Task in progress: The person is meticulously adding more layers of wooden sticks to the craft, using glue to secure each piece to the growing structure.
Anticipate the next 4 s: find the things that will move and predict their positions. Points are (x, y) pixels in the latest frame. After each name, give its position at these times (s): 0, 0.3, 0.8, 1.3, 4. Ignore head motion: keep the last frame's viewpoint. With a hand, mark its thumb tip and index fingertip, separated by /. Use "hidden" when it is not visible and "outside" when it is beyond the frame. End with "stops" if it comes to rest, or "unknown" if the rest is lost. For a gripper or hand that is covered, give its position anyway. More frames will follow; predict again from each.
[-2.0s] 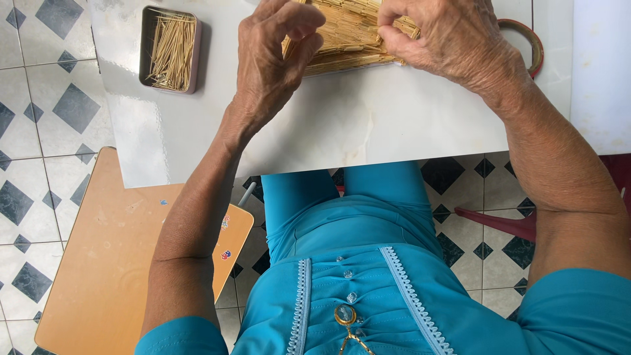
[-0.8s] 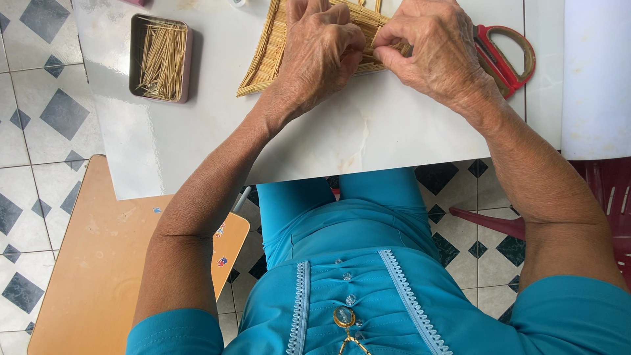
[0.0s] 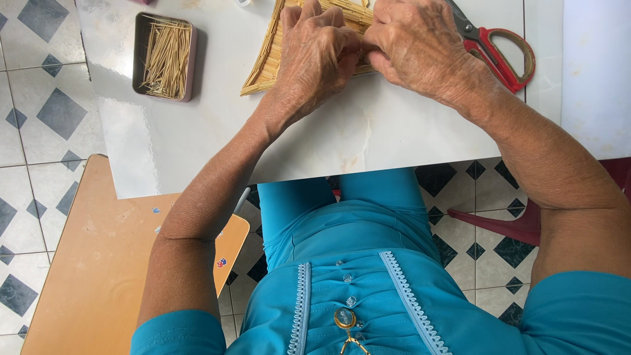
right hand: (370, 50)/(376, 37) (374, 47)/(385, 36) (388, 37)/(388, 40) (388, 34)/(391, 36) unknown

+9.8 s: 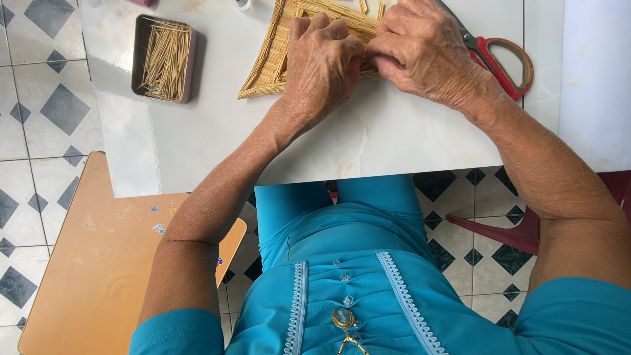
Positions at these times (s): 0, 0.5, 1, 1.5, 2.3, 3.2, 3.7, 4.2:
left hand: (353, 53)/(354, 62) (340, 61)/(354, 55) (349, 57)/(353, 61) (342, 51)/(342, 53) (342, 53)/(341, 58) (348, 47)/(351, 52) (352, 53)/(353, 53) (348, 53)/(349, 53)
right hand: (373, 46)/(375, 47) (383, 55)/(377, 56) (381, 55)/(378, 54) (373, 51)/(373, 51) (373, 57)/(369, 53) (379, 58)/(366, 49) (389, 63)/(373, 45) (401, 70)/(388, 53)

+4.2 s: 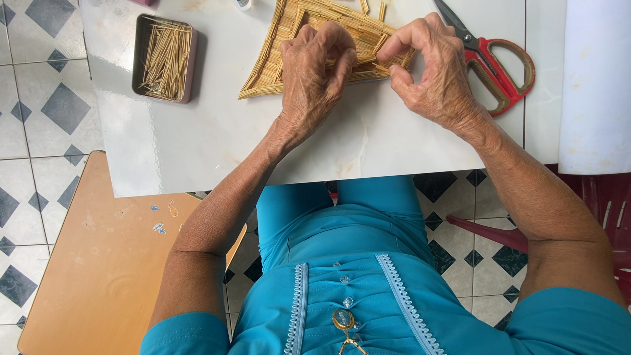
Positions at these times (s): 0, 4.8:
left hand: (347, 53)/(348, 53) outside/(329, 8)
right hand: (401, 71)/(388, 53) outside

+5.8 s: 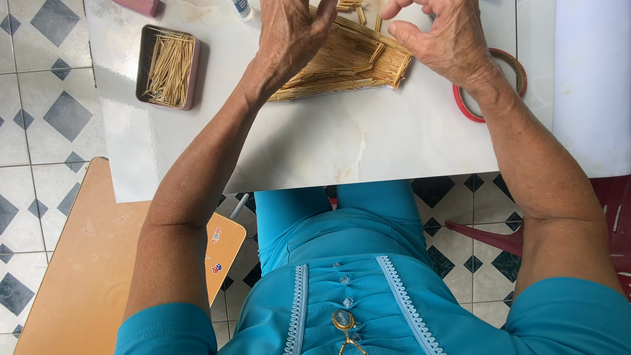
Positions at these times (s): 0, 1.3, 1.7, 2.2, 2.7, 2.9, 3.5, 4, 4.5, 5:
short wooden stick: hidden hidden hidden (367, 63) (352, 70) (350, 70) (354, 69) hidden hidden hidden

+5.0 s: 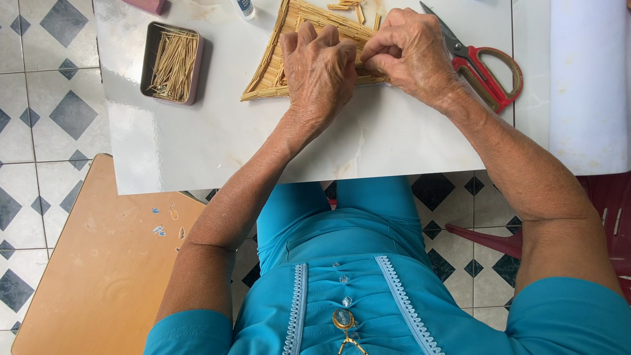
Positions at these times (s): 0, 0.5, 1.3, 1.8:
left hand: (339, 56)/(344, 66) (338, 56)/(341, 67) (321, 100)/(340, 53) (324, 95)/(349, 56)
right hand: (365, 57)/(363, 54) (371, 57)/(362, 58) (376, 62)/(358, 63) (386, 53)/(372, 50)

